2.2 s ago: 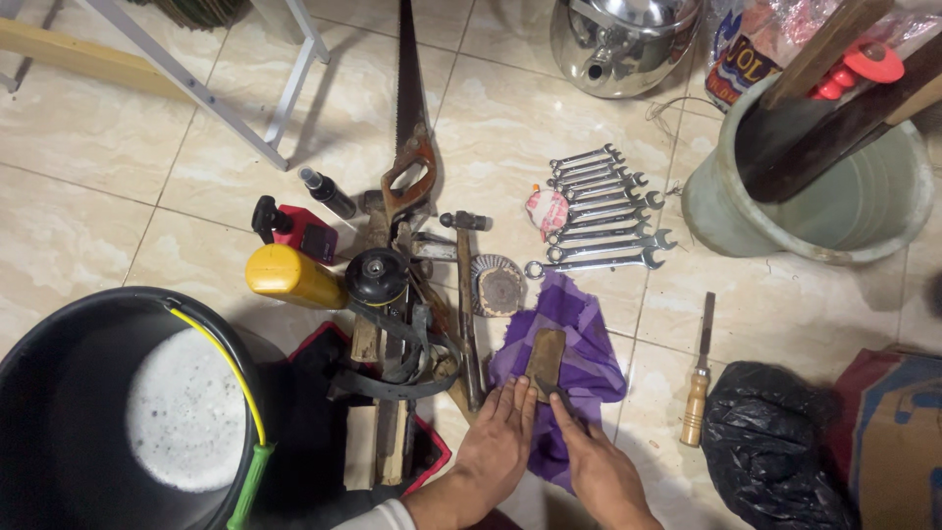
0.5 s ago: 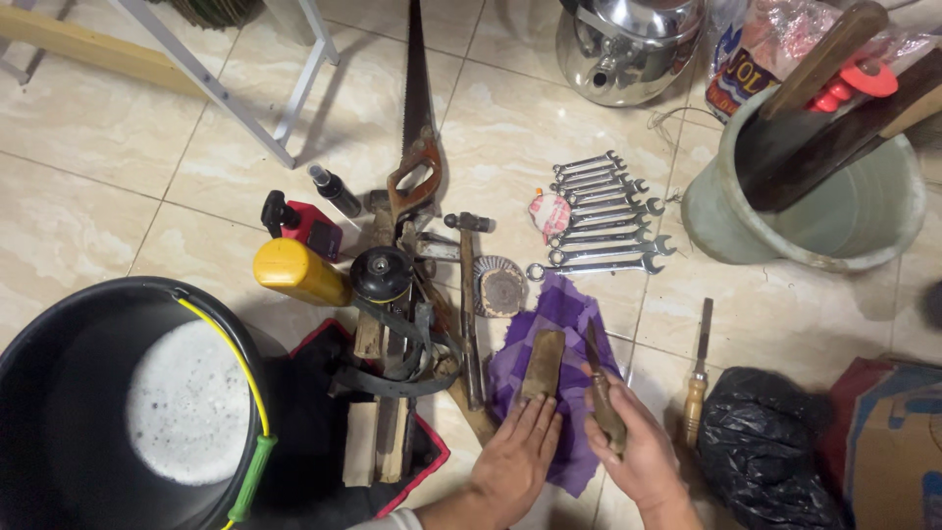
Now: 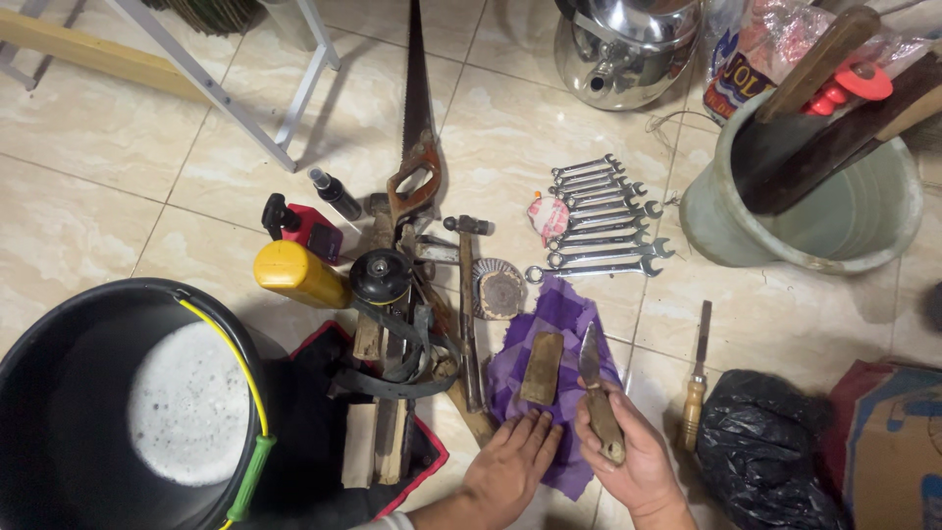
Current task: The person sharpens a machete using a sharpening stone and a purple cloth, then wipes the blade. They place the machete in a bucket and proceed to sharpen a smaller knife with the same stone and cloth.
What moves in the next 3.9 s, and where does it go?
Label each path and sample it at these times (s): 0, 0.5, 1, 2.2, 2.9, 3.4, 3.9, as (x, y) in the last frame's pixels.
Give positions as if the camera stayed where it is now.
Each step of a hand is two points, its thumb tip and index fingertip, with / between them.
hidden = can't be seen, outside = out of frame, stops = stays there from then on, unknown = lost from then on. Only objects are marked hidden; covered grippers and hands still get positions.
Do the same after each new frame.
small wooden-handled knife: (596, 392) (586, 389) (557, 380) (581, 391) (562, 398) (573, 376) (566, 399)
brown sharpening stone: (542, 368) (542, 368) (544, 368) (552, 390) (555, 384) stops
left hand: (536, 466)/(552, 420) (529, 459)/(541, 420) (527, 457)/(539, 411) (564, 414)/(534, 390) (541, 403)/(549, 396) stops
right hand: (616, 396)/(584, 382) (607, 398)/(581, 383) (572, 425)/(564, 384) (584, 425)/(587, 384) (572, 444)/(567, 396) (582, 415)/(575, 375) (575, 446)/(569, 398)

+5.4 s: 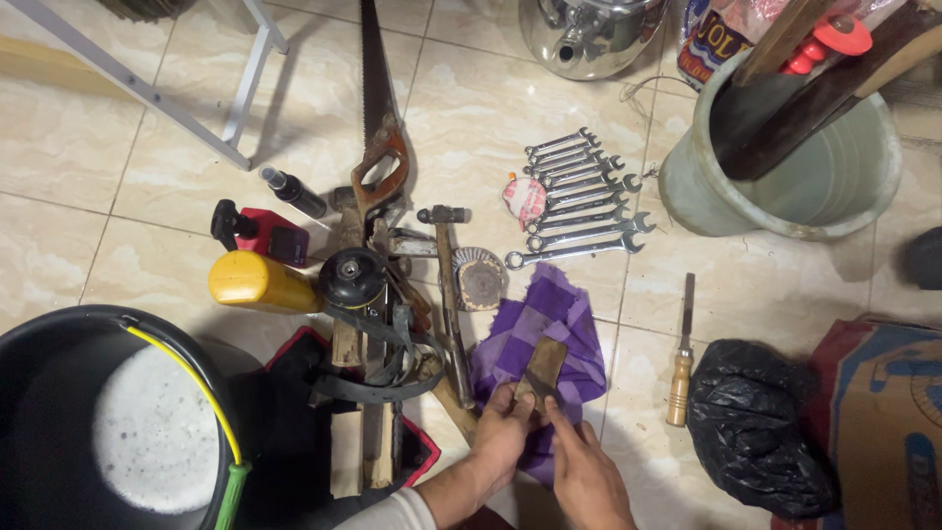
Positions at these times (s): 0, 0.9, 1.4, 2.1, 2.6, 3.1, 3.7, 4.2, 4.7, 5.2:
small wooden-handled knife: (548, 396) (559, 400) (568, 375) (562, 403) (564, 392) (568, 369) (555, 406) (568, 357) (551, 410) (559, 368)
right hand: (557, 442)/(552, 397) (566, 451)/(564, 404) (571, 423)/(571, 379) (564, 456)/(565, 409) (565, 440)/(566, 395) (570, 416)/(571, 371) (562, 454)/(560, 406) (568, 396)/(569, 353) (561, 463)/(558, 410) (563, 418)/(564, 372)

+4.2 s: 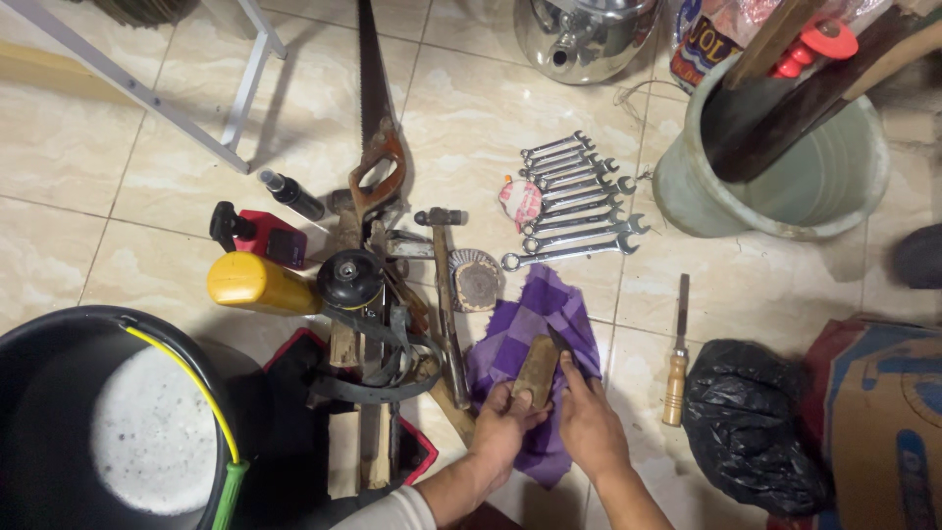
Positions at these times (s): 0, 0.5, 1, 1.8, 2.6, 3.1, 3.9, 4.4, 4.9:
small wooden-handled knife: (567, 356) (551, 410) (558, 368) (547, 404) (555, 364) (550, 398) (553, 389) (574, 427) (574, 431)
right hand: (567, 396)/(567, 353) (561, 463)/(558, 409) (562, 417)/(563, 372) (556, 453)/(552, 407) (560, 410)/(559, 364) (554, 447)/(554, 402) (562, 439)/(558, 390) (602, 452)/(564, 431) (611, 472)/(557, 437)

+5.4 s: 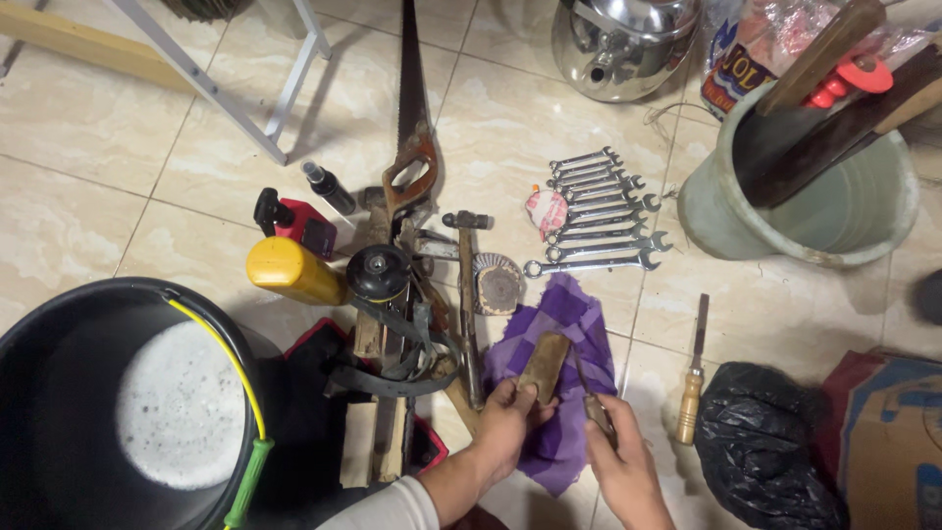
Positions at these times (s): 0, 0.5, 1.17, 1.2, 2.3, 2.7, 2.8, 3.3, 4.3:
small wooden-handled knife: (590, 397) (558, 395) (565, 351) (566, 350) (564, 355) (558, 389) (557, 399) (562, 383) (559, 400)
right hand: (589, 423)/(590, 401) (560, 443)/(562, 400) (571, 391)/(570, 351) (571, 390)/(570, 349) (564, 401)/(568, 358) (557, 438)/(562, 388) (556, 452)/(560, 403) (558, 437)/(564, 386) (559, 457)/(562, 404)

